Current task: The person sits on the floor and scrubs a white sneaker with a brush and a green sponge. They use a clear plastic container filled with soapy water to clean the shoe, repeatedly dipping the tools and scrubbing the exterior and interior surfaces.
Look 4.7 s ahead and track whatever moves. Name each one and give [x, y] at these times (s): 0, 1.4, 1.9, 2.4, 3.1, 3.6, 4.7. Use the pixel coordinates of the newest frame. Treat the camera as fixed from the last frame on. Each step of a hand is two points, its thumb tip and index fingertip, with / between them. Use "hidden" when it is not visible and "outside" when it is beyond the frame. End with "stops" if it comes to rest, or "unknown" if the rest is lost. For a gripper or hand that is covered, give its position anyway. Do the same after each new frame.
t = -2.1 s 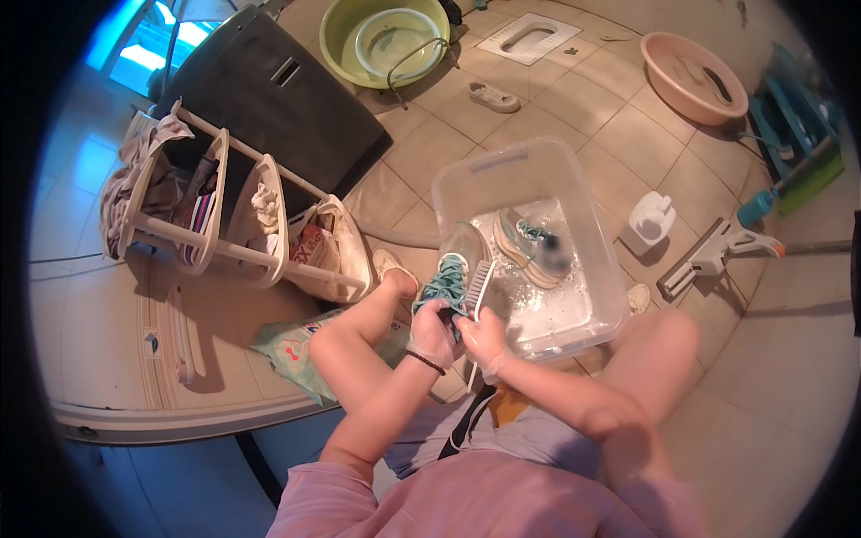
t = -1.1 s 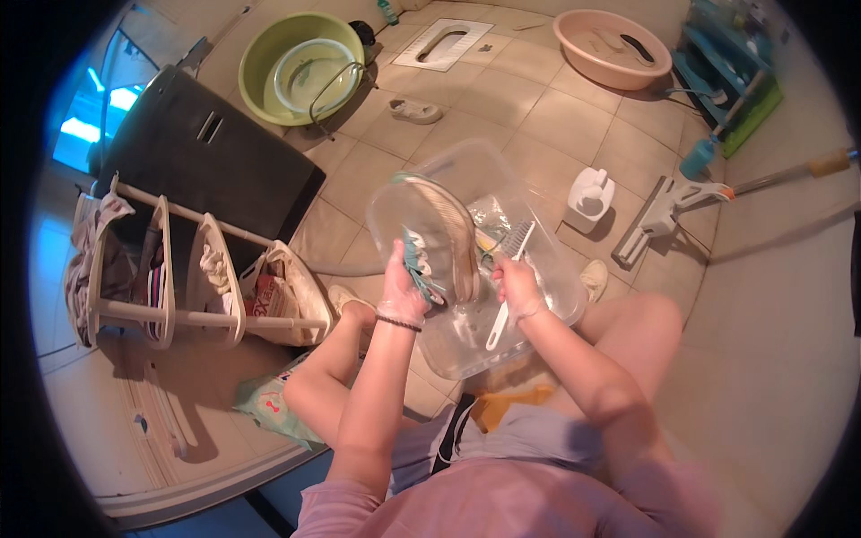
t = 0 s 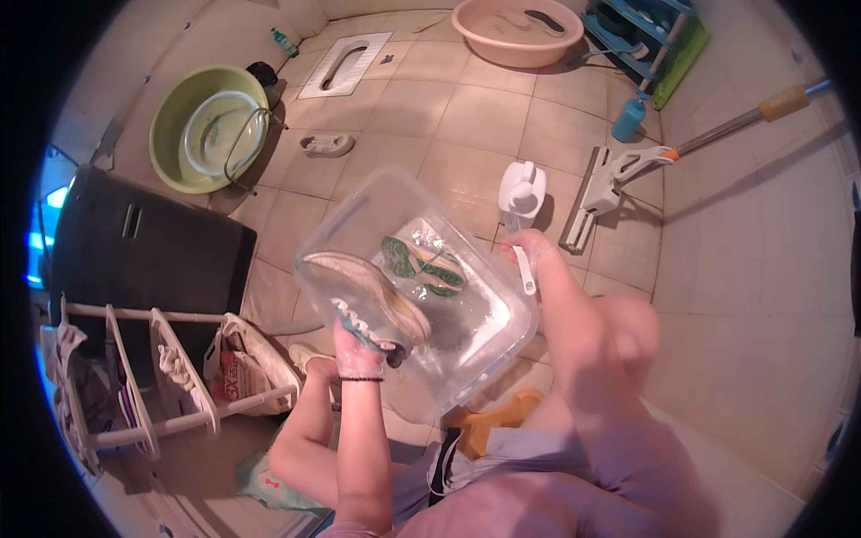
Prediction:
white sneaker with teal laces: [366, 303] [390, 296] [396, 298] [375, 316] [369, 341] [357, 344] [385, 331]
white scrub brush: [519, 250] [510, 240] [500, 238] [442, 182] [365, 293] [377, 370] [383, 298]
left hand: [343, 302]/[362, 290] [371, 289]/[391, 284] [375, 290]/[395, 286] [334, 322]/[358, 310] [352, 343]/[371, 328] [338, 361]/[356, 344] [363, 341]/[394, 335]
right hand: [506, 238]/[504, 237] [517, 194]/[502, 210] [513, 197]/[489, 216] [432, 180]/[427, 177] [357, 304]/[353, 288] [371, 376]/[364, 362] [379, 314]/[370, 292]

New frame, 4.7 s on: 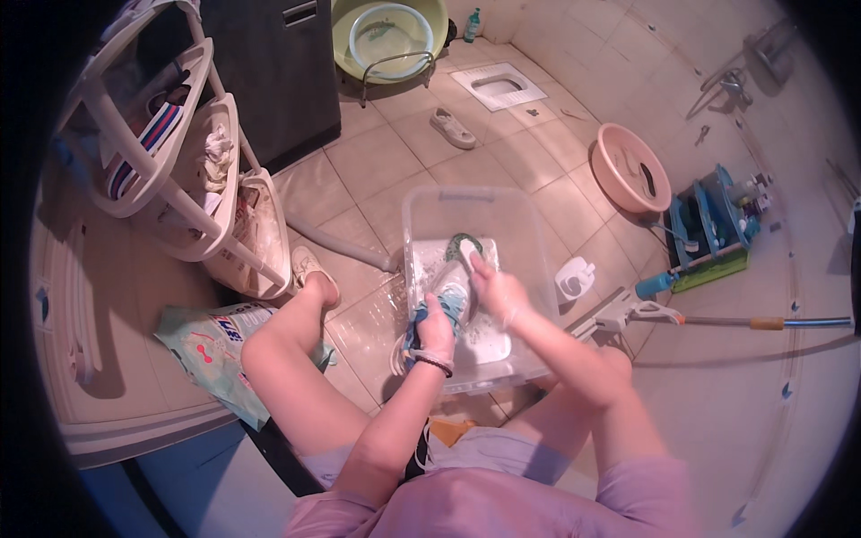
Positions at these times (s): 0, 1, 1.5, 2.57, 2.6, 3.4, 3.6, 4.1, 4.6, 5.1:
white sneaker with teal laces: [444, 299] [417, 302] [402, 302] [410, 301] [413, 299] [410, 301] [408, 307] [411, 306] [406, 306] [403, 307]
white scrub brush: [482, 274] [445, 348] [430, 340] [438, 283] [439, 265] [429, 337] [436, 302] [440, 303] [445, 307] [439, 317]
left hand: [428, 292]/[441, 307] [411, 285]/[427, 288] [388, 287]/[408, 286] [411, 291]/[425, 293] [416, 291]/[428, 294] [396, 286]/[417, 288] [398, 287]/[418, 290] [400, 284]/[422, 288] [394, 285]/[416, 289] [390, 283]/[417, 288]
right hand: [473, 282]/[471, 263] [438, 348]/[444, 328] [425, 346]/[429, 321] [435, 282]/[439, 263] [436, 268]/[440, 251] [426, 343]/[427, 320] [429, 301]/[430, 283] [435, 306]/[439, 286] [441, 310]/[448, 294] [437, 311]/[441, 301]

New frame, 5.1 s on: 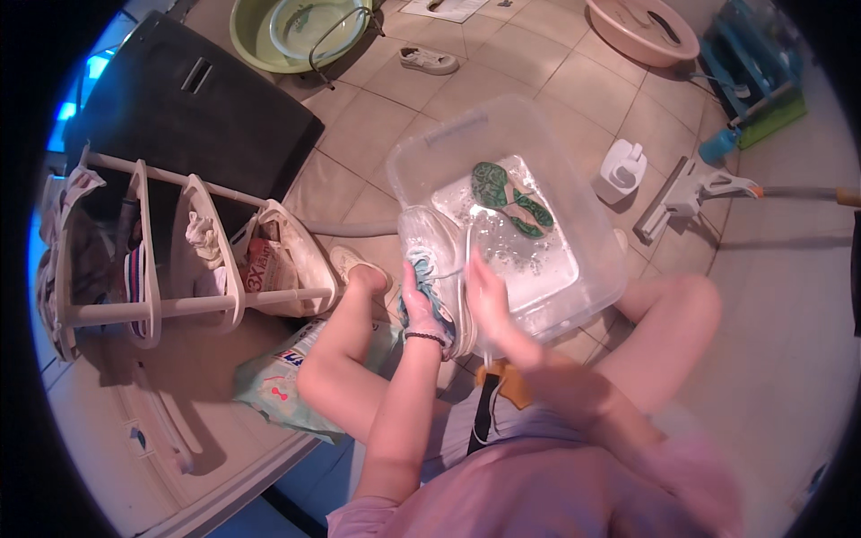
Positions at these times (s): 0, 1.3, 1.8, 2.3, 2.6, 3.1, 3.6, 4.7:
white scrub brush: [476, 273] [480, 339] [477, 314] [473, 293] [476, 353] [474, 296] [481, 255] [455, 244]
left hand: [409, 261]/[441, 251] [393, 268]/[427, 253] [391, 268]/[427, 253] [393, 267]/[429, 251] [387, 270]/[422, 253] [389, 266]/[423, 251] [394, 266]/[428, 253] [403, 259]/[433, 246]
right hand: [470, 269]/[474, 253] [475, 341]/[475, 323] [472, 321]/[473, 304] [465, 303]/[470, 286] [475, 358]/[478, 332] [463, 282]/[463, 264] [468, 255]/[465, 233] [447, 250]/[450, 233]

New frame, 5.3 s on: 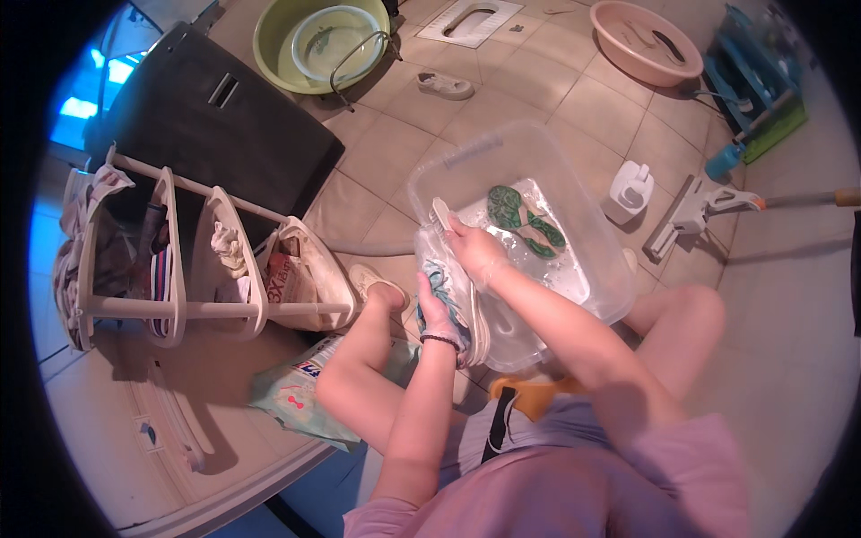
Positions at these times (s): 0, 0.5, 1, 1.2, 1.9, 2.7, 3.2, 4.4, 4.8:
white sneaker with teal laces: [449, 291] [455, 290] [451, 289] [443, 294] [442, 292] [434, 298] [436, 298] [484, 281] [492, 285]
white scrub brush: [457, 233] [461, 256] [471, 262] [486, 367] [490, 320] [493, 357] [485, 325] [481, 322] [491, 329]
left hand: [418, 272]/[447, 262] [419, 271]/[452, 261] [415, 272]/[449, 261] [405, 280]/[438, 268] [403, 281]/[437, 264] [397, 289]/[429, 272] [396, 288]/[432, 273] [449, 268]/[474, 262] [430, 279]/[474, 268]
right hand: [452, 239]/[457, 225] [455, 264]/[458, 245] [465, 270]/[468, 251] [478, 367]/[481, 341] [483, 321]/[485, 308] [490, 365]/[489, 348] [474, 330]/[477, 314] [477, 324]/[475, 298] [487, 332]/[478, 306]

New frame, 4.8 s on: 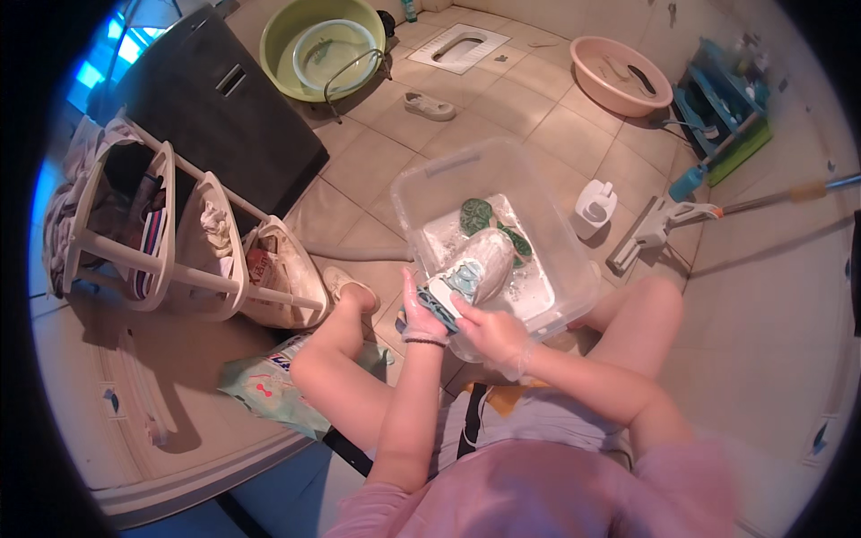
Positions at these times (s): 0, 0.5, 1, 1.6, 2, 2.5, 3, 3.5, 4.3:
white sneaker with teal laces: [467, 277] [457, 275] [469, 289] [436, 311] [435, 305] [427, 293] [424, 284] [450, 297] [436, 291]
white scrub brush: [465, 316] [472, 299] [527, 257] [501, 279] [491, 275] [533, 237] [557, 238] [513, 266] [466, 341]
left hand: [410, 268]/[451, 261] [415, 274]/[446, 269] [446, 278]/[478, 270] [459, 322]/[465, 321] [452, 325]/[459, 322] [451, 316]/[459, 313] [442, 314]/[450, 300] [406, 293]/[449, 282] [376, 300]/[416, 285]
right hand: [462, 319]/[454, 294] [469, 306]/[460, 287] [520, 263]/[518, 240] [496, 273]/[505, 279] [487, 267]/[492, 272] [517, 231]/[528, 240] [546, 226]/[564, 237] [509, 267]/[503, 239] [467, 351]/[456, 324]

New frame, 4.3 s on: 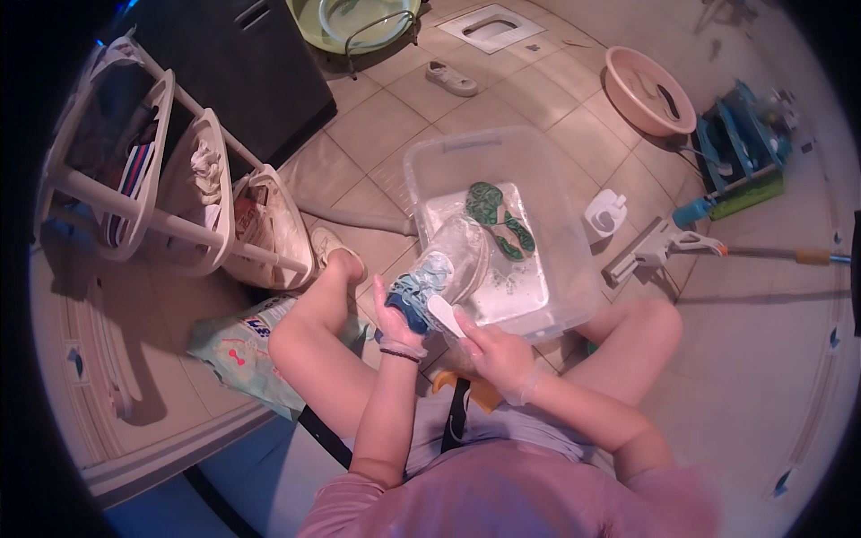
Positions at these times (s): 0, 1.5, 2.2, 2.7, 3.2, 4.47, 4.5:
white sneaker with teal laces: [439, 276] [451, 268] [457, 271] [473, 310] [484, 320] [484, 314] [480, 314]
white scrub brush: [465, 335] [448, 305] [456, 303] [564, 272] [565, 304] [573, 296] [561, 293]
left hand: [374, 275]/[418, 266] [406, 274]/[436, 263] [395, 275]/[446, 261] [467, 303]/[483, 300] [475, 325]/[486, 319] [472, 325]/[480, 323] [470, 323]/[476, 324]
right hand: [465, 345]/[458, 315] [449, 315]/[447, 293] [456, 313]/[449, 288] [554, 258]/[562, 263] [563, 289]/[568, 304] [560, 281]/[563, 296] [558, 279]/[561, 294]

